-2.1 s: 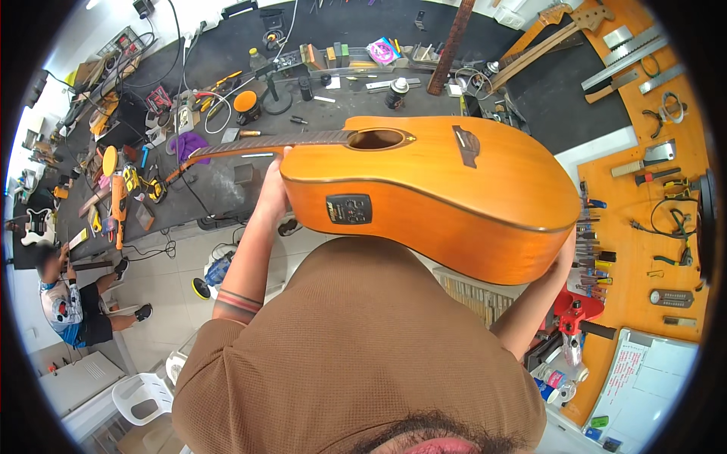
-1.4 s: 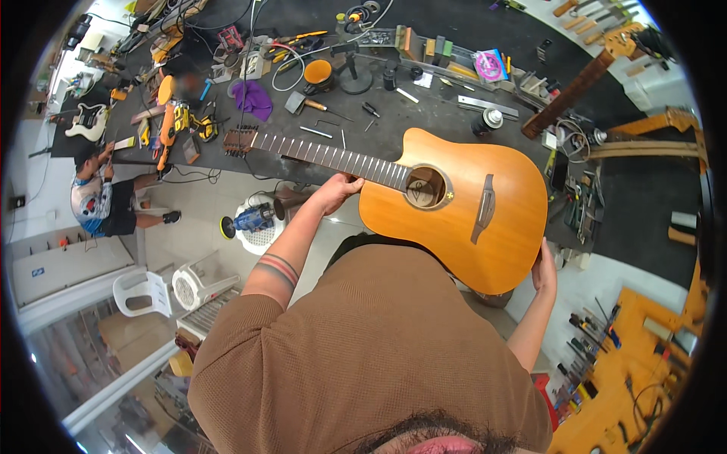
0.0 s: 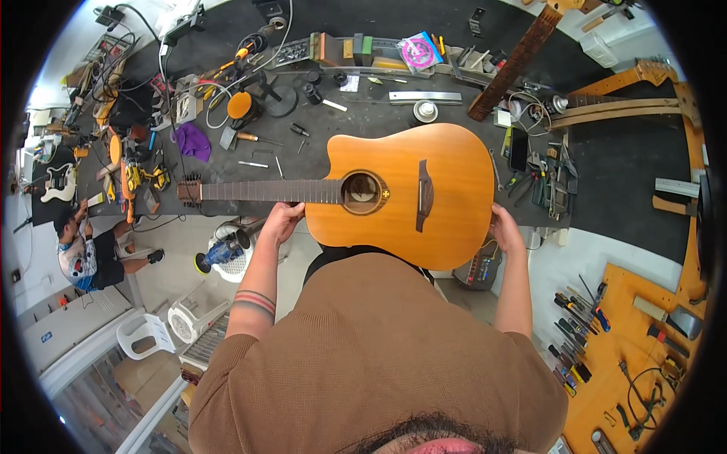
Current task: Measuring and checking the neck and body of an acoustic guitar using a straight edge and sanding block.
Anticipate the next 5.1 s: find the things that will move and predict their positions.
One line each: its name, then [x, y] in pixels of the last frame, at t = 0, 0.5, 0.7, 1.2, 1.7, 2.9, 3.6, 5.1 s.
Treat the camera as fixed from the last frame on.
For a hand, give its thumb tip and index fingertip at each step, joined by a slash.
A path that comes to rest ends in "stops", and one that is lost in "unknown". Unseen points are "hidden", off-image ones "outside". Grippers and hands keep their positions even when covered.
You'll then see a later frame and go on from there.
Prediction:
orange acoustic guitar: [383, 193] [95, 226] stops
left hand: [303, 201]/[306, 187] [287, 212]/[286, 200] [275, 243]/[275, 233] [310, 359]/[308, 355] [345, 369]/[345, 365] [205, 341]/[206, 336] [168, 320]/[171, 317] [146, 279]/[150, 278]
right hand: [495, 203]/[484, 197] [509, 184]/[509, 174] [504, 164]/[502, 152] [331, 275]/[318, 263] [319, 259]/[317, 257] [232, 263]/[237, 262] [191, 244]/[197, 243] [144, 230]/[148, 228]

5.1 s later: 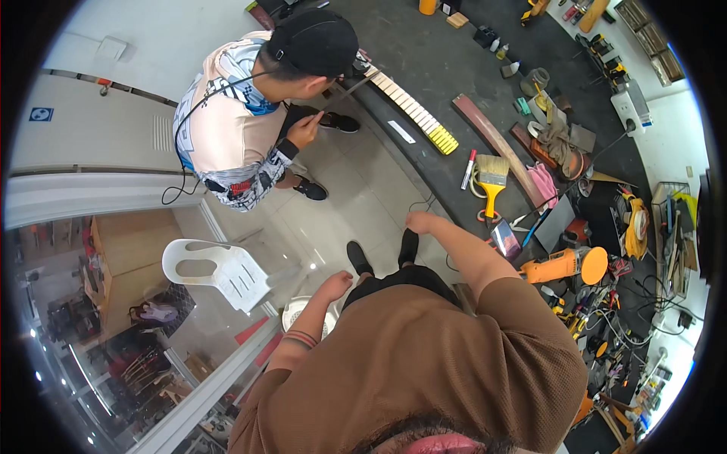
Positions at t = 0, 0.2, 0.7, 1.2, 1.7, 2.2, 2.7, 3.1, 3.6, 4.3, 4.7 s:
left hand: [349, 280]/[349, 277] [355, 272]/[355, 267] [348, 281]/[347, 276] [348, 278]/[348, 272] [349, 287]/[351, 279] [363, 316]/[369, 291] [359, 314]/[375, 285] [361, 311]/[377, 285] [362, 310]/[376, 286] [324, 286]/[347, 272] [376, 208]/[386, 202]
right hand: [406, 226]/[407, 225] [418, 236]/[421, 236] [437, 255]/[438, 256] [432, 242]/[431, 241] [436, 250]/[431, 248] [456, 218]/[460, 210] [455, 214]/[458, 208] [455, 214]/[458, 209] [456, 216]/[459, 211] [458, 222]/[462, 216] [458, 226]/[464, 221]

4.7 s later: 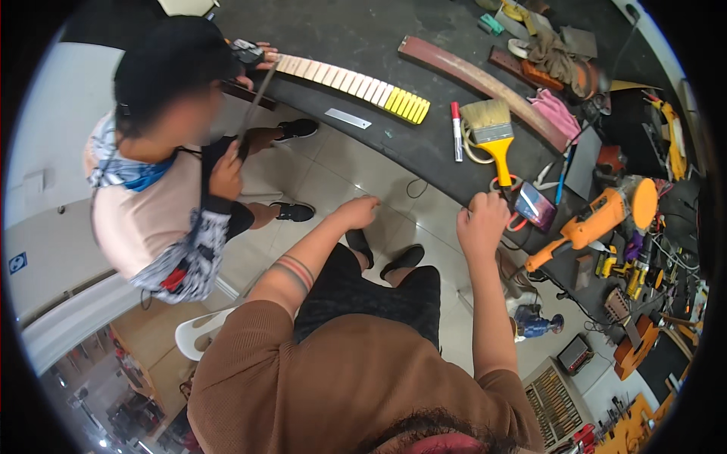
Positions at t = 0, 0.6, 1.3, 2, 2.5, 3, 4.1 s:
long grey straight edge bar: hidden [403, 112] [374, 117] [360, 144] [362, 161] [360, 170] [404, 300]
left hand: [366, 213]/[376, 201] [388, 155]/[388, 146] [417, 112]/[414, 98] [356, 150]/[350, 139] [334, 183]/[328, 181] [330, 197]/[324, 201] [340, 288]/[328, 254]
right hand: [471, 210]/[477, 201] [479, 203]/[488, 196] [469, 207]/[489, 203] [472, 205]/[482, 194] [473, 203]/[479, 192] [473, 203]/[478, 191] [429, 328]/[432, 317]

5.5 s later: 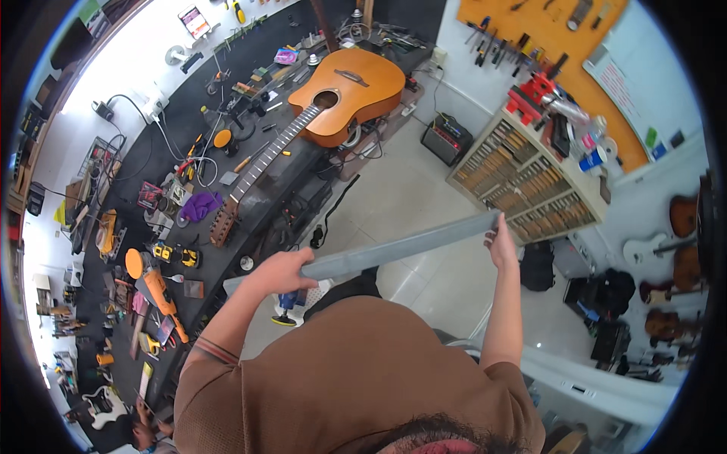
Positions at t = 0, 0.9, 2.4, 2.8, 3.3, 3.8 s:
long grey straight edge bar: [400, 247] [335, 112] [330, 121] [326, 122] [323, 110] [323, 105]
left hand: [316, 284]/[308, 261] [305, 124]/[298, 117] [307, 128]/[300, 121] [304, 131]/[300, 123] [302, 131]/[296, 116] [340, 172]/[324, 159]
right hand: [503, 211]/[491, 218] [398, 45]/[396, 51] [388, 49]/[382, 55] [388, 49]/[381, 56] [394, 46]/[386, 56] [423, 101]/[418, 102]

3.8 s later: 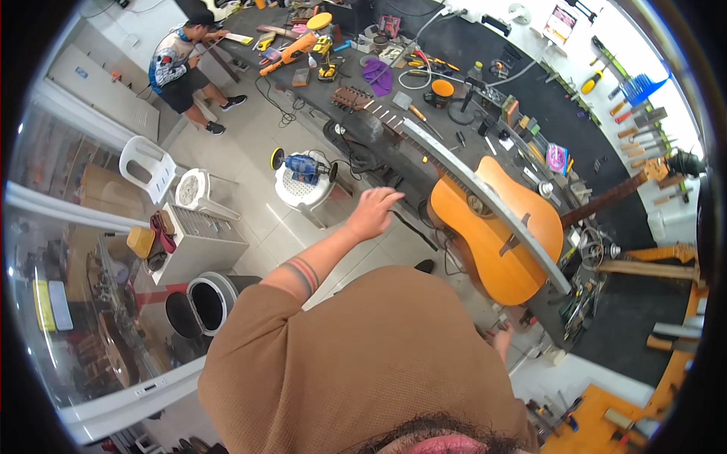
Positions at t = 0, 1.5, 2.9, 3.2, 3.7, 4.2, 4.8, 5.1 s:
purple cloth: [377, 76] [377, 76] [377, 76] [377, 76] [379, 78] [352, 46] [274, 93] [256, 94]
left hand: [388, 212]/[401, 193] [241, 256]/[242, 255] [233, 237]/[234, 235] [243, 212]/[244, 212] [253, 210]/[253, 210] [268, 155]/[271, 154] [267, 94]/[273, 87] [229, 99]/[232, 92]
right hand: [501, 326]/[503, 320] [385, 236]/[385, 240] [360, 127]/[353, 123] [382, 82]/[383, 79] [383, 82]/[389, 81] [356, 39]/[360, 35] [281, 87]/[286, 81] [278, 81]/[277, 79]

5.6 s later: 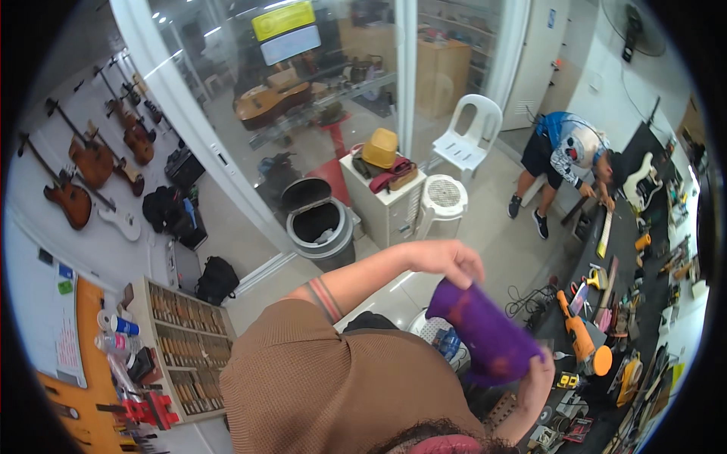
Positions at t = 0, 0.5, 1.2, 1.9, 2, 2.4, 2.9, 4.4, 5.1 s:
purple cloth: [484, 333] [408, 309] [401, 372] [414, 451] [417, 449] [418, 437] [453, 445] [403, 447] [349, 406]
left hand: [469, 278]/[481, 278] [389, 265]/[403, 275] [397, 313]/[408, 301] [427, 417]/[441, 415] [427, 416]/[442, 414] [422, 395]/[443, 388] [469, 389]/[492, 379] [440, 355]/[441, 406] [387, 366]/[383, 382]
right hand: [538, 352]/[536, 341] [459, 342]/[450, 330] [416, 429]/[421, 413] outside outside outside outside outside [340, 453]/[356, 453]

